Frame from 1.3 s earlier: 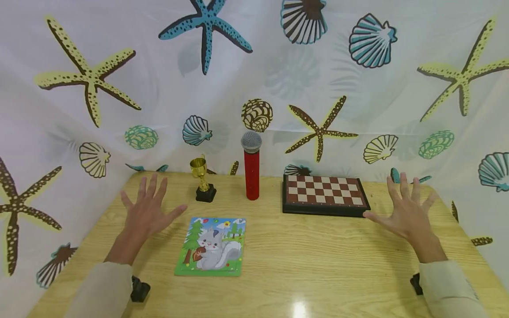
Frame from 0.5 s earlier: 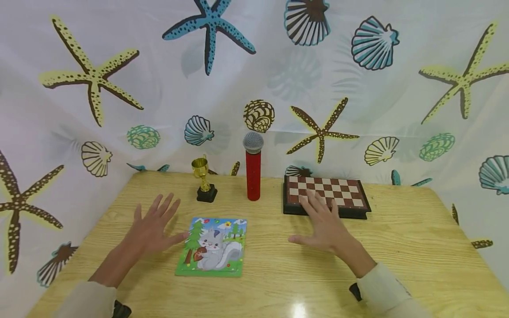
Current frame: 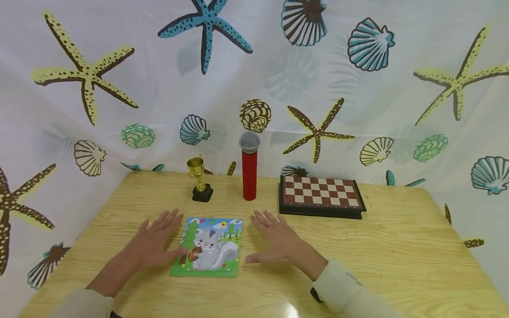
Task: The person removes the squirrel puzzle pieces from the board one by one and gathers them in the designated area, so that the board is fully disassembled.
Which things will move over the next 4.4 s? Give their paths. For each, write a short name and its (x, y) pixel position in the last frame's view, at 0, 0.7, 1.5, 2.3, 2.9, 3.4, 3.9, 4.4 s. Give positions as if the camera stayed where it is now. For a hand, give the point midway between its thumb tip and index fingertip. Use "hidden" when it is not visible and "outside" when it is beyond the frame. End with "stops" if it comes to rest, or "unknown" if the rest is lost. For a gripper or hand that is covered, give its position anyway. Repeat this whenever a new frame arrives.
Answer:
squirrel puzzle board: (207, 246) (211, 248) (240, 254) (265, 253) stops
puzzle piece with sun and small trees: (229, 230) (232, 230) (260, 236) (283, 235) stops
blue sky puzzle piece: (212, 228) (215, 229) (243, 234) (267, 233) stops
puzzle piece with green treetop: (194, 229) (197, 231) (225, 235) (250, 233) stops
puzzle piece with squirrel tail: (226, 246) (229, 247) (257, 253) (283, 252) stops
gray squirrel face puzzle piece: (208, 245) (212, 247) (241, 252) (266, 251) hidden hidden hidden hidden
puzzle piece with tree and squirrel cheek: (192, 244) (195, 246) (224, 250) (249, 249) hidden hidden hidden hidden
left hand: (180, 224) (186, 236) (211, 240) (236, 238) (262, 248) unknown
right hand: (236, 228) (222, 247) (250, 252) (270, 247) (272, 220) stops

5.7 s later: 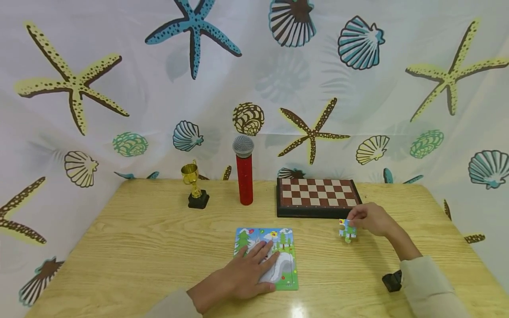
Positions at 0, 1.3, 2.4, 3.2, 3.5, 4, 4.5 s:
puzzle piece with sun and small trees: (348, 231) (362, 237) stops
blue sky puzzle piece: (266, 237) (266, 237) (266, 237) (264, 237) (266, 236) (289, 231) (321, 228)
right hand: (326, 215) (326, 221) (258, 228) (255, 226) (257, 225) (279, 218) (307, 217)

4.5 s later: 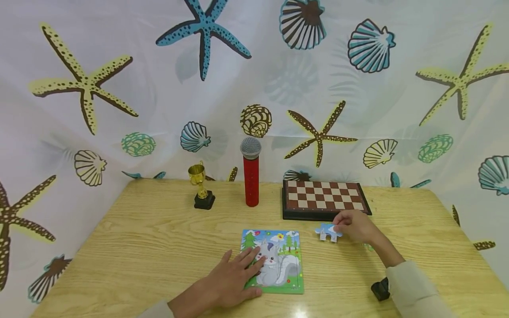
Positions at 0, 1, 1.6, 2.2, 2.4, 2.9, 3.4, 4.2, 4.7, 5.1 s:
blue sky puzzle piece: (328, 231) (345, 236) stops
puzzle piece with green treetop: (254, 241) (254, 241) (254, 241) (254, 241) (254, 241) (253, 241) (253, 240) (288, 234) (312, 236) (320, 236)
right hand: (313, 219) (324, 222) (285, 223) (255, 227) (250, 229) (247, 228) (247, 226) (279, 219) (300, 220) (306, 221)

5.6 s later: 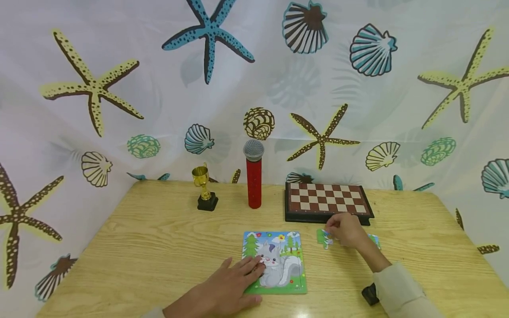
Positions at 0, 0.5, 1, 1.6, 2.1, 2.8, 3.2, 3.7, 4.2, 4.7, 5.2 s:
puzzle piece with squirrel tail: (291, 261) (291, 261) (291, 261) (291, 260) (297, 258) (340, 259) (363, 262) (379, 265) stops
left hand: (251, 270) (259, 270) (268, 276) unknown
right hand: (306, 222) (287, 233) (279, 242) (278, 241) (285, 238) (323, 238) (343, 241) (357, 246) (353, 243) (318, 237) (284, 237)

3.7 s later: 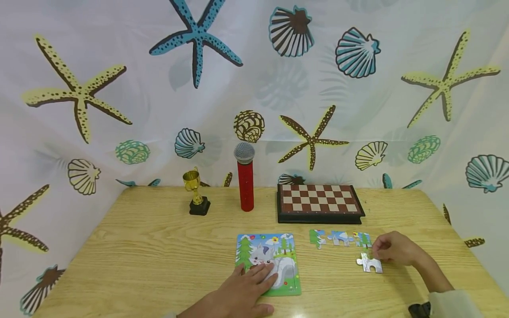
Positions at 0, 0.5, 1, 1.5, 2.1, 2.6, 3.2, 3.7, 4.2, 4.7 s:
gray squirrel face puzzle piece: (267, 258) (267, 258) (267, 258) (267, 258) (267, 258) (268, 260) (271, 260) (301, 258) (332, 258) (345, 262)
right hand: (349, 245) (345, 242) (310, 237) (278, 239) (258, 242) (255, 242) (260, 238) (286, 235) (311, 236) (323, 241)

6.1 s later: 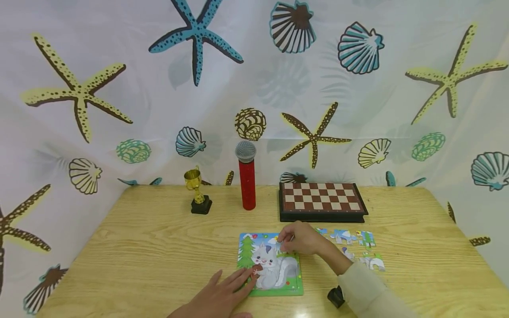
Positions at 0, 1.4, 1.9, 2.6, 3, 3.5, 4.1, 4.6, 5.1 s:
puzzle piece with tree and squirrel cheek: (253, 261) (254, 260) (266, 253) (311, 252) (321, 256) (323, 256) hidden hidden hidden
right hand: (265, 237) (246, 242) (258, 236) (297, 234) (306, 239) (305, 239) (281, 247) (273, 255) (271, 256)

